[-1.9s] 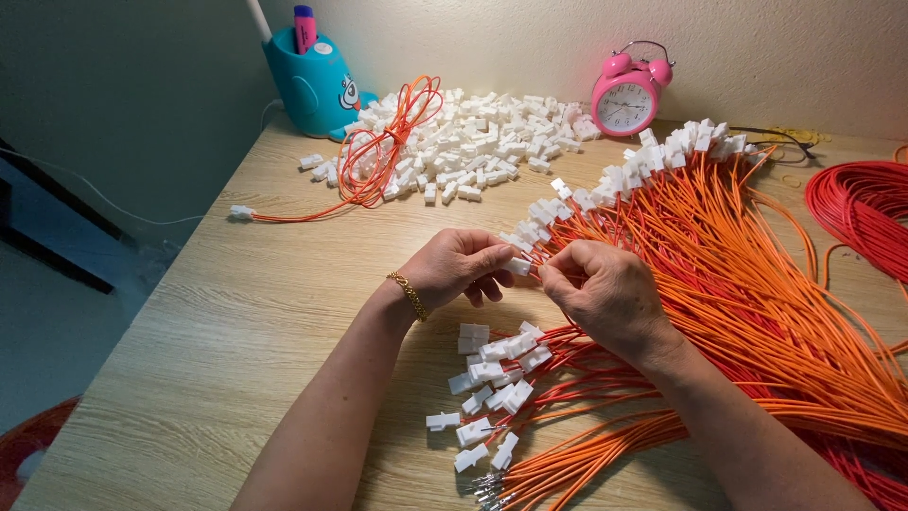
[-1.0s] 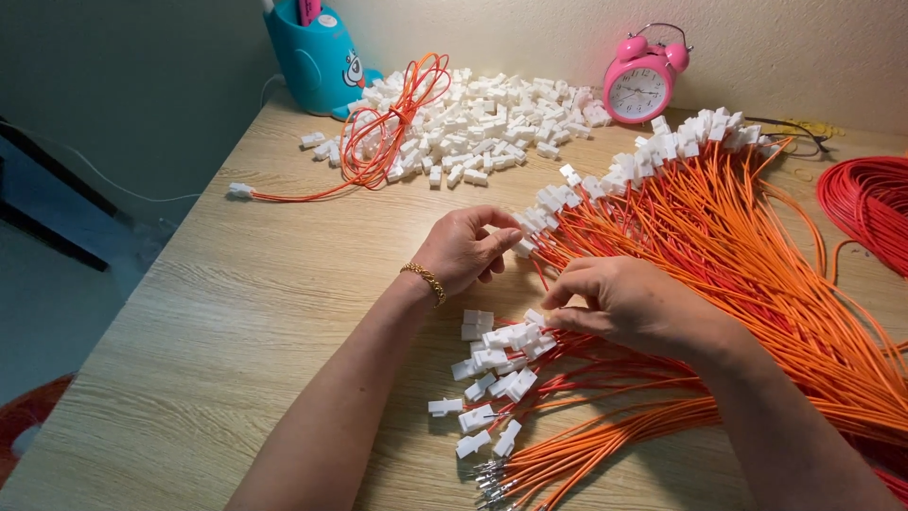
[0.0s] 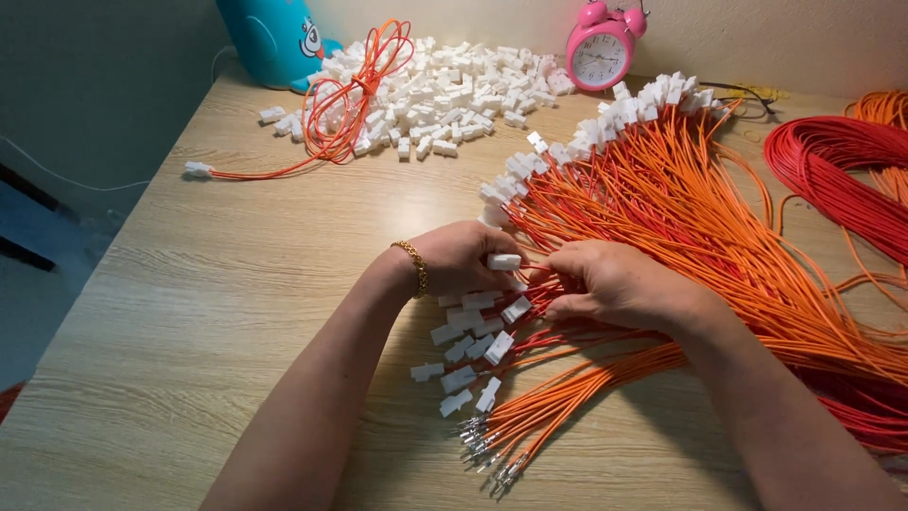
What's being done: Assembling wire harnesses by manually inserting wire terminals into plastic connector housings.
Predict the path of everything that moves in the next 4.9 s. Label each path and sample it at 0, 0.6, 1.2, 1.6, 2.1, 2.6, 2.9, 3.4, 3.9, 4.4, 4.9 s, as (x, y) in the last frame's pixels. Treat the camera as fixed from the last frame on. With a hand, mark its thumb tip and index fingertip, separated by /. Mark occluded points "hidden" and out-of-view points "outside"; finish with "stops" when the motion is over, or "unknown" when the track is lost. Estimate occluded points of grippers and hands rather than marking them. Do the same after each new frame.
bunch of red wires with white connectors: (508, 284) (544, 227) (516, 215) (526, 198) (532, 188) (498, 225) (497, 230) (486, 246) (492, 254) stops
white connector with red wire: hidden hidden hidden hidden hidden hidden (512, 237) (531, 209) (523, 221) stops
left hand: (511, 285)/(518, 274) (508, 265)/(516, 261) (528, 330)/(522, 329) (461, 225)/(467, 203) (513, 234)/(513, 221) (511, 232)/(504, 203) (505, 217)/(503, 208) (508, 228)/(510, 222) (518, 209)/(518, 227) stops
right hand: (541, 317)/(549, 293) (580, 247)/(576, 260) (557, 236)/(555, 248) (566, 226)/(560, 244) (566, 224)/(562, 239) (548, 246)/(540, 244) (544, 247)/(536, 244) (561, 226)/(555, 229) (542, 238)/(541, 230) (543, 245)/(541, 232) (564, 246)/(562, 230)

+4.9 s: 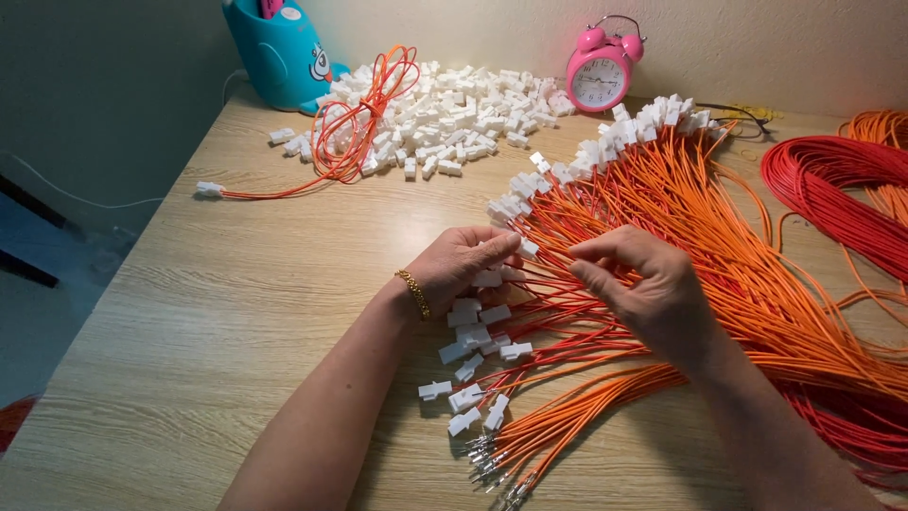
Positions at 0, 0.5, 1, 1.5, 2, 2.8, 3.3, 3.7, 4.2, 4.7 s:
orange wire with metal terminal: hidden hidden hidden (531, 368) (565, 252) (562, 257) (565, 257) (563, 256) (565, 256) (557, 256)
right hand: (568, 267)/(566, 252) (552, 257)/(547, 260) (587, 373)/(582, 365) (519, 381)/(529, 368) (570, 247)/(562, 256) (571, 256)/(568, 269) (576, 256)/(574, 277) (571, 255)/(563, 276) (572, 257)/(568, 277) (565, 253)/(556, 274)

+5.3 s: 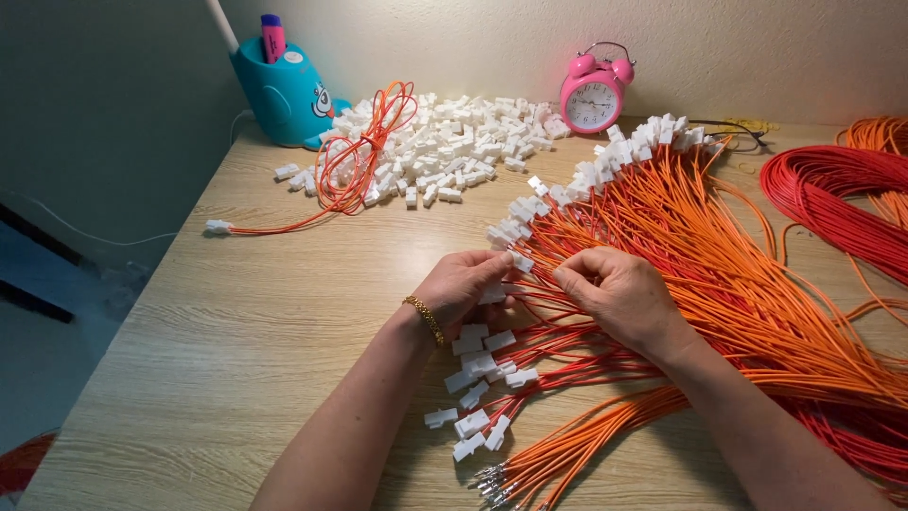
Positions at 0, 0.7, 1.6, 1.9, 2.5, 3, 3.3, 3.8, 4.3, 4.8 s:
white connector with red wire: (521, 261) (522, 260) (549, 232) stops
left hand: (517, 256)/(521, 265) (515, 256)/(518, 262) (506, 245)/(514, 258) (506, 246)/(514, 257) (506, 246)/(515, 253) (506, 251)/(513, 240) (508, 260)/(513, 240) (504, 254)/(513, 245) stops
right hand: (558, 272)/(557, 280) (548, 262)/(544, 268) (550, 268)/(551, 273) (549, 272)/(551, 274) (550, 272)/(552, 273) (548, 279)/(552, 276) (550, 279)/(554, 278) (551, 273)/(555, 274) (573, 406)/(570, 401) (555, 436)/(567, 428)

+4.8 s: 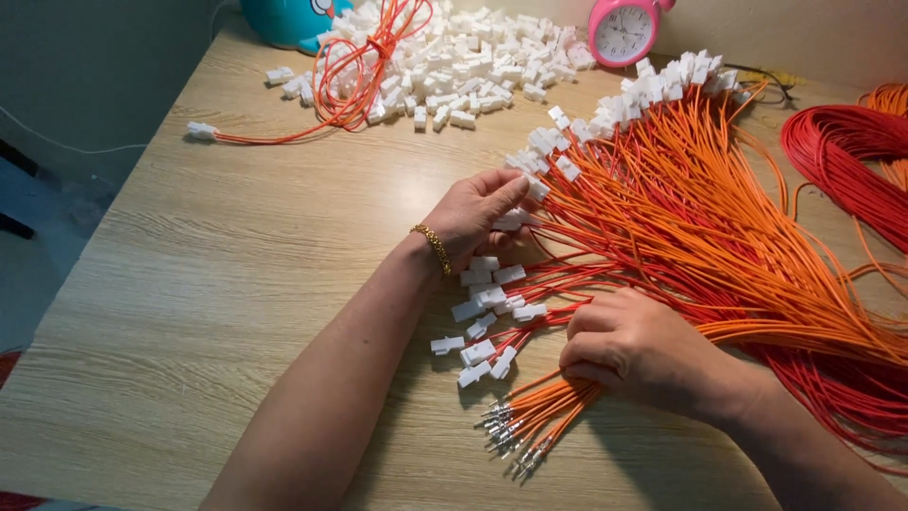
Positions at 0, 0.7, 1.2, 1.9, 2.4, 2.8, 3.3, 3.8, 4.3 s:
orange wire with metal terminal: (562, 369) (560, 218) (582, 189) (578, 201) (570, 200) (566, 204) stops
right hand: (561, 370)/(573, 363) (563, 220)/(553, 222) (592, 189)/(579, 191) (584, 207)/(576, 216) (574, 208)/(568, 212) (572, 209)/(568, 221) (564, 209)/(559, 220) (565, 204)/(558, 214) (568, 201)/(558, 213)

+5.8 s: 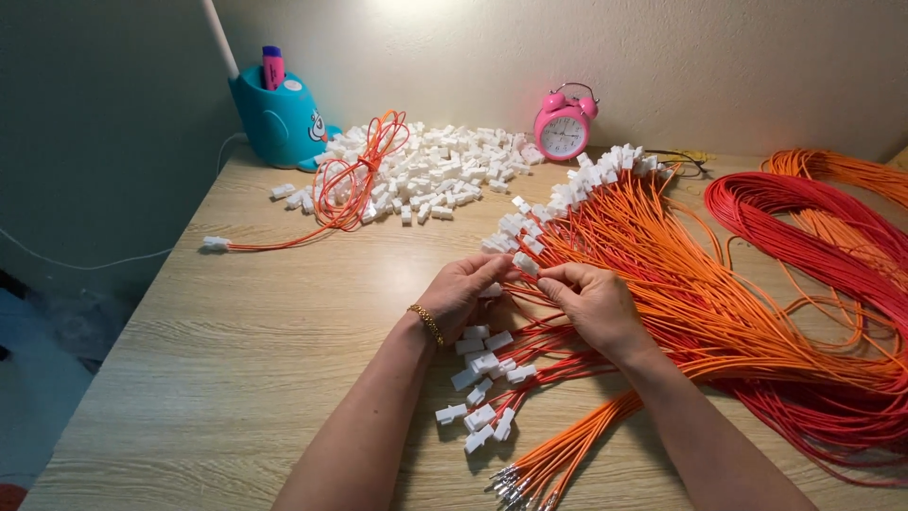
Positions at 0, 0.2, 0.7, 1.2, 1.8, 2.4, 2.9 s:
orange wire with metal terminal: hidden hidden hidden (544, 446) (558, 284) stops
right hand: (539, 283)/(534, 279) (532, 289)/(529, 283) (551, 440)/(552, 432) (544, 444)/(546, 436) (562, 284)/(558, 292) (563, 277)/(560, 286) (566, 276)/(570, 295)

